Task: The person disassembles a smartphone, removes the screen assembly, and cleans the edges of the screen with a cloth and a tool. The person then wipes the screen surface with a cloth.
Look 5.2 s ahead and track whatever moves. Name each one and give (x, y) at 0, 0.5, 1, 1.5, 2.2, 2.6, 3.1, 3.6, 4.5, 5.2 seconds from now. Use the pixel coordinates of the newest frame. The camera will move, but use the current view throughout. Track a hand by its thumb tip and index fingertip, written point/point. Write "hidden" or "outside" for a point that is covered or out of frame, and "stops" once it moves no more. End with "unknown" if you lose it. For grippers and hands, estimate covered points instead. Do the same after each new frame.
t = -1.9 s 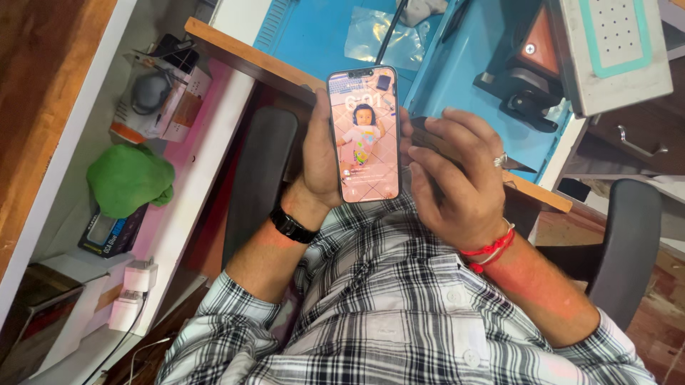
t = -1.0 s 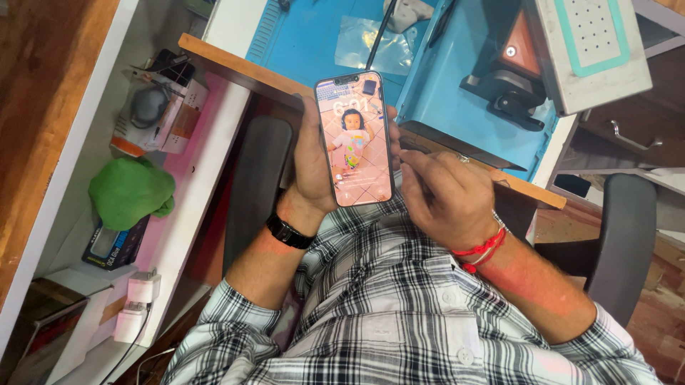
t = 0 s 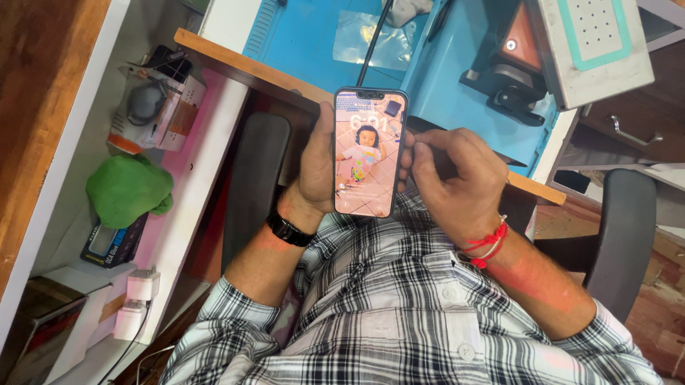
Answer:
blue smartphone body: (368, 152) (372, 155) (377, 160) (370, 152) (356, 140) (356, 139) (362, 138) (364, 127) (350, 128) (350, 128)
black phone screen assembly: (368, 153) (372, 156) (376, 162) (370, 153) (356, 140) (356, 139) (362, 138) (364, 127) (350, 128) (350, 128)
left hand: (317, 103)/(398, 120) (325, 111)/(404, 123) (335, 123)/(404, 138) (320, 110)/(398, 116) (302, 95)/(387, 117) (305, 95)/(389, 117) (328, 106)/(392, 106) (325, 96)/(393, 102) (314, 101)/(382, 104) (318, 100)/(382, 103)
right hand: (424, 144)/(426, 139) (426, 146)/(429, 144) (422, 152)/(434, 150) (427, 148)/(431, 136) (407, 157)/(411, 146) stops

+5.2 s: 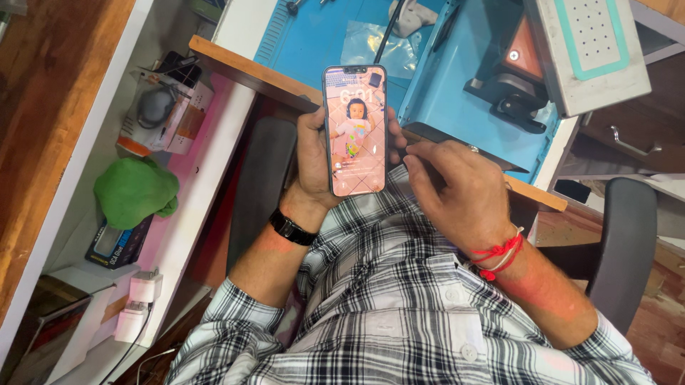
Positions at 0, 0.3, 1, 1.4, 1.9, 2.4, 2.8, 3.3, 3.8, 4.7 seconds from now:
blue smartphone body: (355, 130) (356, 130) (355, 128) (376, 140) (376, 141) (369, 139) (370, 140) (383, 151) (386, 158) (387, 159)
black phone screen assembly: (355, 130) (356, 130) (355, 128) (376, 141) (376, 143) (369, 141) (370, 141) (383, 154) (385, 163) (385, 165)
left hand: (324, 103)/(387, 107) (323, 102)/(387, 106) (320, 103)/(390, 108) (341, 111)/(399, 109) (343, 112)/(399, 120) (330, 107)/(392, 106) (332, 109)/(393, 107) (352, 128)/(413, 134) (351, 125)/(414, 145) (361, 136)/(416, 152)
right hand: (411, 161)/(413, 151) (410, 161)/(413, 151) (404, 165)/(407, 152) (388, 165)/(385, 117) (407, 154)/(405, 115) (406, 157)/(406, 136) (408, 158)/(409, 138) (418, 150)/(434, 101) (433, 146)/(437, 122) (433, 144)/(438, 119)

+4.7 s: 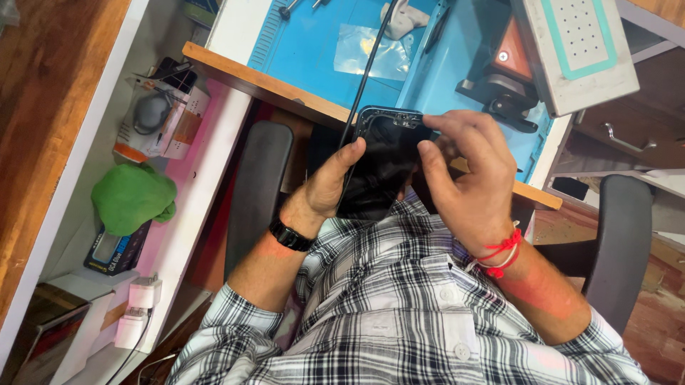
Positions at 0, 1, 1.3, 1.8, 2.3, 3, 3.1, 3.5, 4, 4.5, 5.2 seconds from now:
blue smartphone body: (382, 160) (379, 153) (377, 146) (369, 147) (361, 143) (363, 140) (362, 139) (362, 143) stops
black phone screen assembly: (380, 167) (379, 155) (375, 148) (366, 150) (358, 147) (334, 157) (335, 156) (326, 158) (326, 160) (326, 159) (331, 165)
left hand: (356, 138)/(411, 154) (329, 116)/(388, 113) (323, 117)/(379, 108) (325, 118)/(366, 105) (314, 123)/(370, 110) (297, 121)/(389, 122) (294, 123)/(388, 125) (296, 123)/(392, 126) (291, 128)/(386, 121) (286, 127)/(384, 118) (288, 134)/(381, 119)
right hand: (426, 145)/(431, 120) (406, 160)/(416, 111) (395, 170)/(418, 103) (384, 176)/(401, 115) (381, 176)/(403, 113) (360, 211)/(362, 157) (368, 205)/(363, 163) (354, 225)/(338, 206) (341, 250)/(350, 222) (354, 222)/(355, 205) (360, 205)/(363, 183)

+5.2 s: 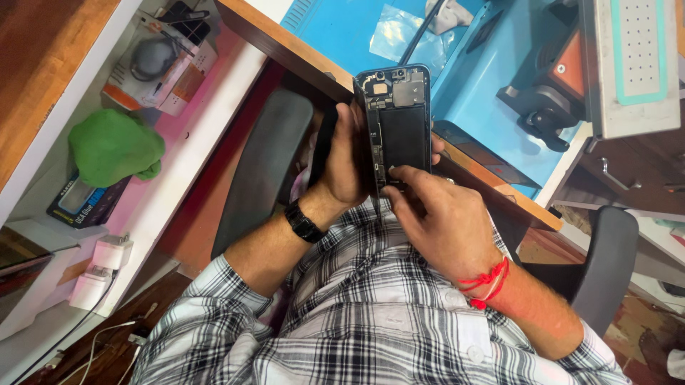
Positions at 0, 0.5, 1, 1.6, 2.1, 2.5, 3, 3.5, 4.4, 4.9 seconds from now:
blue smartphone body: (397, 128) (396, 129) (397, 130) (406, 135) stops
black phone screen assembly: (365, 147) (363, 145) (367, 148) (388, 152) stops
left hand: (331, 105)/(423, 110) (329, 104)/(401, 92) (331, 105)/(409, 97) (346, 107)/(400, 90) (345, 111)/(404, 88) (347, 112)/(403, 91) (348, 114)/(405, 96) (349, 115)/(404, 96) (351, 116)/(408, 97) (351, 116)/(416, 98)
right hand: (388, 193)/(395, 171) (401, 184)/(407, 166) (392, 168)/(389, 156) (390, 178)/(385, 156) (400, 176)/(389, 153) (406, 175)/(385, 142) (404, 179)/(384, 138) (403, 177)/(382, 140) (406, 180)/(380, 134) (405, 179)/(381, 133)

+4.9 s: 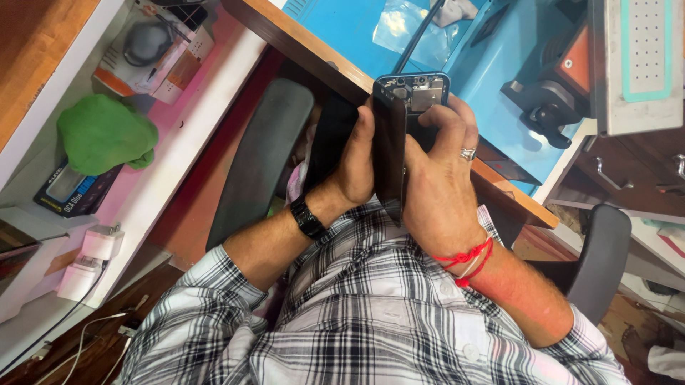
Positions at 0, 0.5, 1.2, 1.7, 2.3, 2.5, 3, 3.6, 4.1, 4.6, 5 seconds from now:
blue smartphone body: (412, 134) (411, 129) (402, 120) (401, 116) (399, 118) (394, 118) (391, 116) (389, 115) stops
black phone screen assembly: (390, 151) (388, 145) (367, 134) (366, 131) (365, 134) (357, 134) (350, 138) (355, 133) stops
left hand: (357, 108)/(421, 92) (353, 99)/(411, 91) (331, 91)/(427, 104) (334, 89)/(430, 101) (331, 98)/(427, 101) (325, 101)/(423, 107) (322, 98)/(420, 102) (320, 103)/(412, 102) (316, 102)/(412, 97) (315, 102)/(408, 94) (316, 103)/(408, 92)
right hand: (407, 174)/(386, 126) (405, 171)/(403, 143) (393, 202)/(380, 168) (395, 203)/(382, 166) (391, 199)/(387, 161) (387, 204)/(380, 159) (383, 207)/(384, 154) (388, 200)/(380, 151) (391, 195)/(376, 156) (393, 184)/(376, 157) (390, 188)/(377, 157)

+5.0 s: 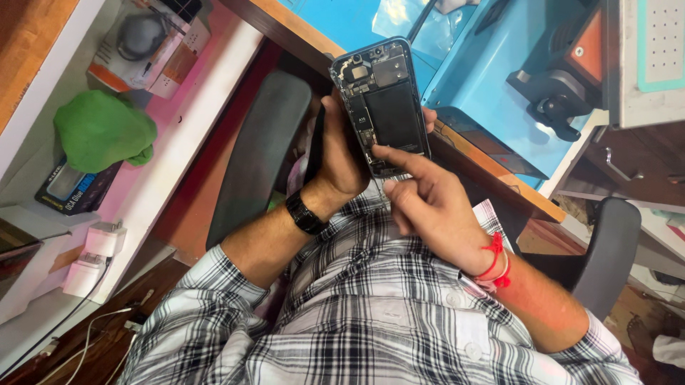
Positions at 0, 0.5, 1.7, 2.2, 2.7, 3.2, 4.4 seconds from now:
blue smartphone body: (384, 107) (385, 106) (385, 104) (382, 103) (389, 107) (382, 104) (438, 4)
black phone screen assembly: (351, 126) (352, 127) (351, 125) (350, 122) (370, 129) (414, 128) (501, 186)
left hand: (312, 98)/(407, 85) (315, 97)/(410, 83) (316, 96)/(414, 91) (315, 91)/(408, 85) (335, 94)/(412, 87) (330, 92)/(396, 73) unknown
right hand: (389, 184)/(375, 152) (393, 176)/(376, 151) (383, 177)/(376, 151) (362, 219)/(382, 152) (380, 183)/(392, 144) (421, 175)/(434, 144) (514, 224)/(517, 193)

